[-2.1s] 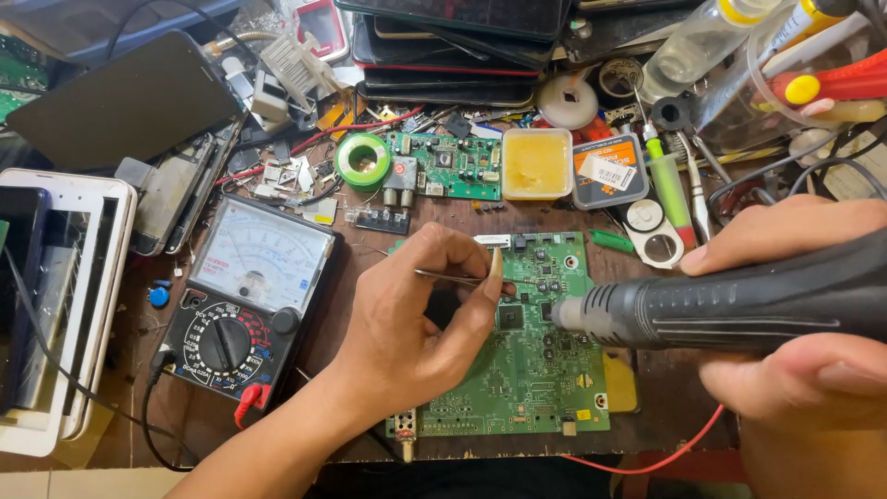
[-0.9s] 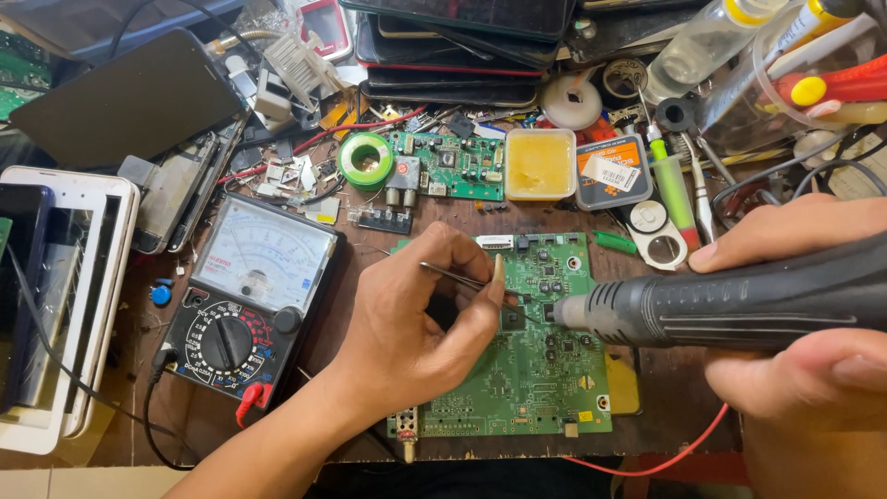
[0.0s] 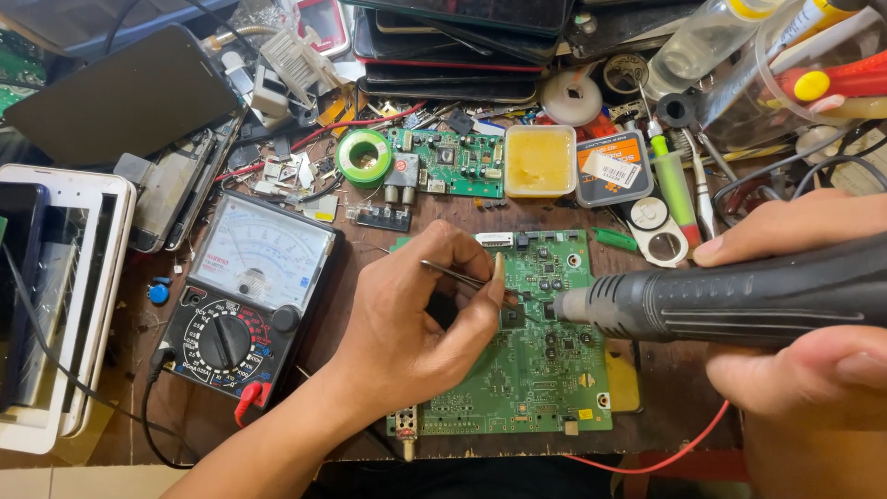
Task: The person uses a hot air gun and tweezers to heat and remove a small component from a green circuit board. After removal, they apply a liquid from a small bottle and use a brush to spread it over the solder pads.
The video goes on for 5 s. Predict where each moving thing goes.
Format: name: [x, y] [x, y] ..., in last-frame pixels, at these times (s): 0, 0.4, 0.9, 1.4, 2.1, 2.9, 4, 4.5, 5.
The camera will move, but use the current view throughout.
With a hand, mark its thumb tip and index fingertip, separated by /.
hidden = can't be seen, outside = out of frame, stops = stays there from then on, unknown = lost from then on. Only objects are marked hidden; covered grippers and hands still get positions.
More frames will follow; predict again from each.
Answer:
right hand: [837, 344]/[831, 316] [849, 295]/[769, 296] [799, 320]/[825, 309] [836, 309]/[806, 276] [791, 305]/[802, 300] [735, 286]/[751, 299] [770, 309]/[798, 342] [756, 301]/[808, 337] [813, 325]/[710, 283]

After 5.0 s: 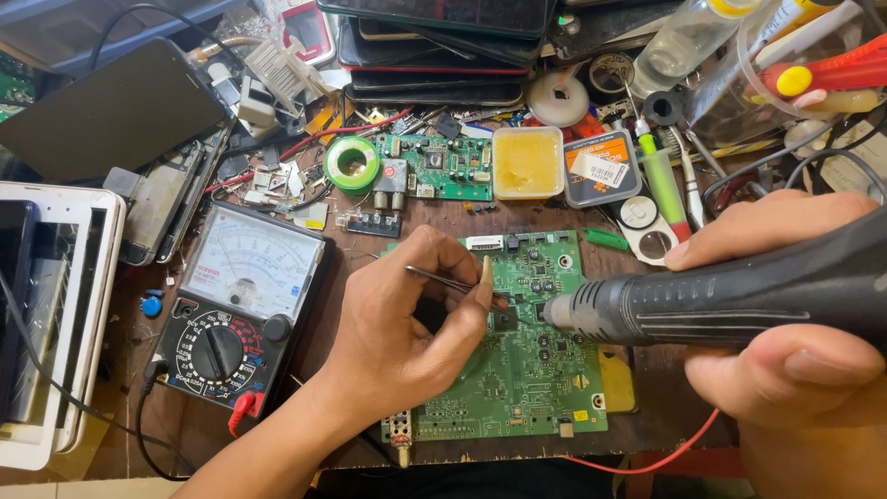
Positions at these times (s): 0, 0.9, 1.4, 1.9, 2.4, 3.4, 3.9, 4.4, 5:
metal tweezers: [457, 286] [457, 286] [456, 286] [454, 284] [423, 261] [451, 282] stops
left hand: [480, 283]/[465, 292] [483, 280]/[463, 294] [483, 280]/[463, 294] [478, 276]/[458, 291] [441, 242]/[421, 260] [479, 278]/[456, 286] stops
right hand: [796, 322]/[699, 281] [713, 327]/[688, 252] [731, 322]/[770, 375] [755, 329]/[798, 341] [791, 326]/[812, 324] [809, 315]/[774, 296] [775, 317]/[737, 311] [726, 289]/[808, 335] [761, 289]/[811, 305]

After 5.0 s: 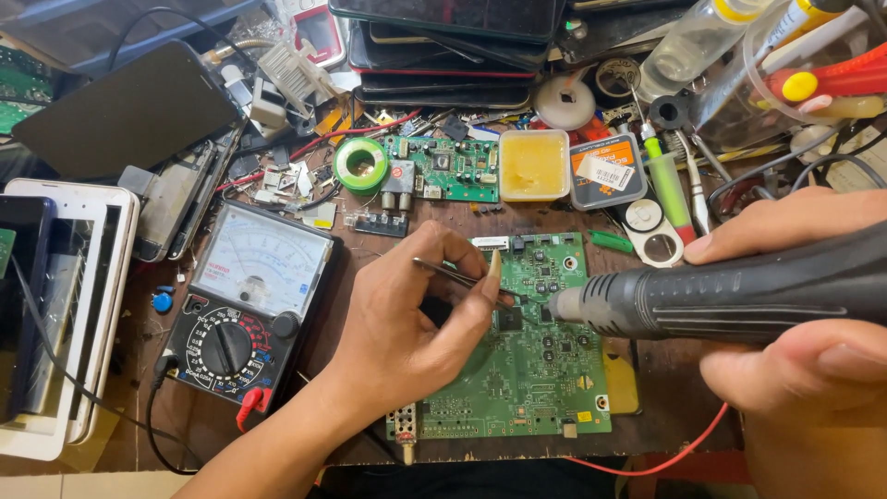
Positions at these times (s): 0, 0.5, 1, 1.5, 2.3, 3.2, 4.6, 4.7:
right hand: [767, 289]/[817, 306] [786, 301]/[824, 309] [752, 315]/[817, 345] [731, 313]/[700, 256] [773, 290]/[722, 318] [796, 294]/[810, 308] [752, 291]/[705, 273] [797, 293]/[806, 303]

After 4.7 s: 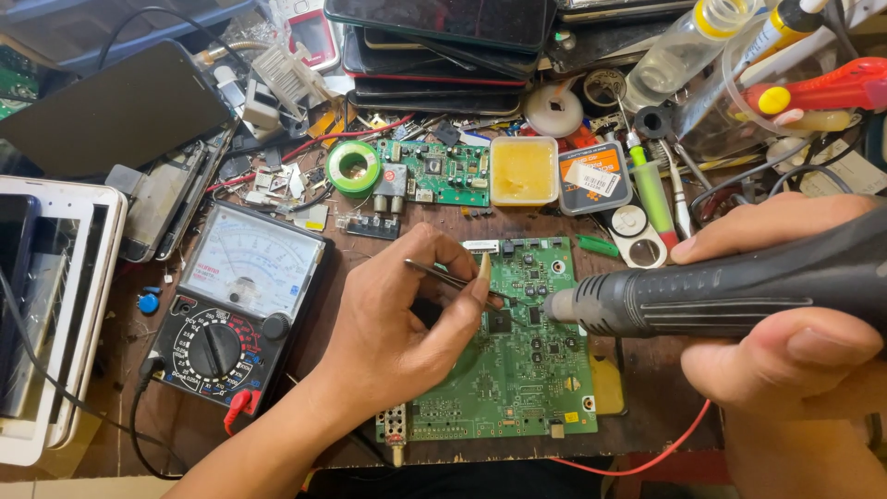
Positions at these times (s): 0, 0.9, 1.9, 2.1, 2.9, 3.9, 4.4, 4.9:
right hand: [771, 297]/[779, 307] [706, 256]/[778, 351] [770, 300]/[781, 313] [743, 289]/[748, 323] [726, 303]/[790, 347] [721, 302]/[780, 342] [746, 310]/[779, 325] [737, 285]/[698, 291]

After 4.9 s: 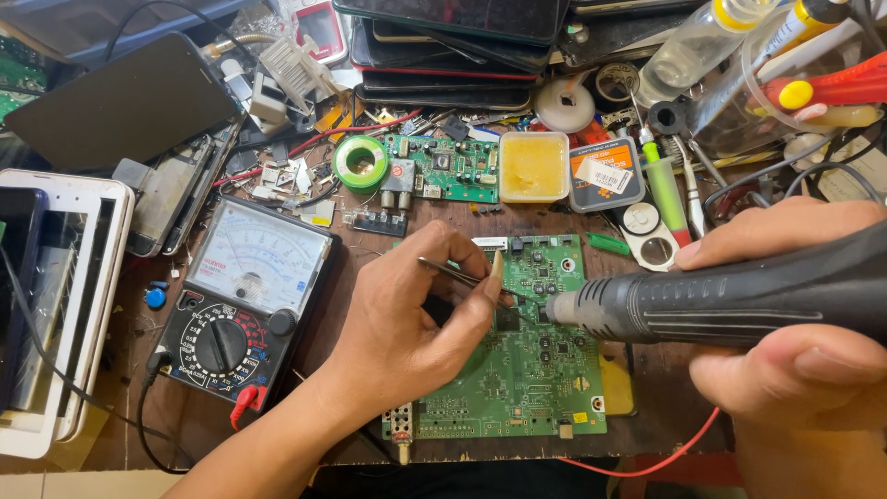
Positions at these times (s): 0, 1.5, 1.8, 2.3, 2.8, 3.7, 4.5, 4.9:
right hand: [757, 286]/[713, 291] [779, 325]/[779, 332] [734, 310]/[801, 347] [737, 306]/[793, 342] [762, 331]/[795, 348] [775, 312]/[808, 322] [753, 301]/[792, 327] [804, 296]/[753, 316]

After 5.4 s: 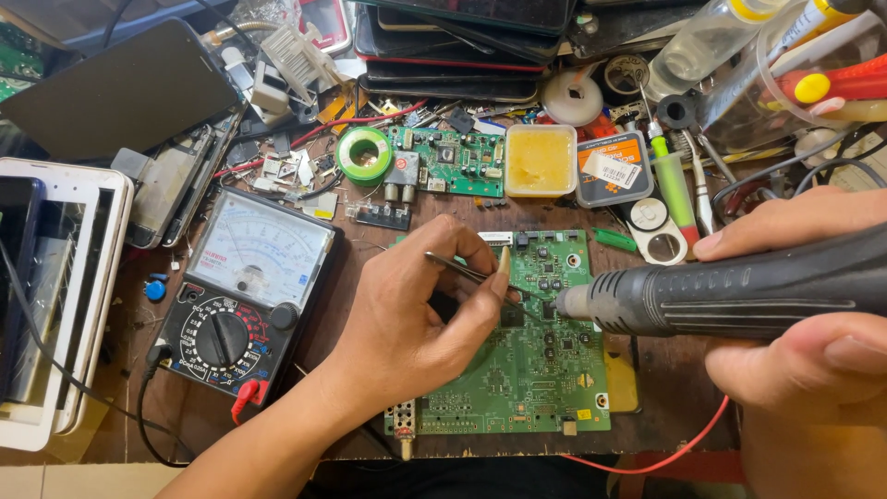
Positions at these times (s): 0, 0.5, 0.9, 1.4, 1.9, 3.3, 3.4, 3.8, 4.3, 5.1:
right hand: [778, 303]/[825, 327] [824, 310]/[821, 292] [834, 308]/[789, 298] [834, 308]/[777, 298] [797, 320]/[849, 336] [808, 322]/[813, 321] [771, 263]/[807, 312] [755, 299]/[817, 324] [782, 312]/[818, 311] [841, 323]/[752, 291]

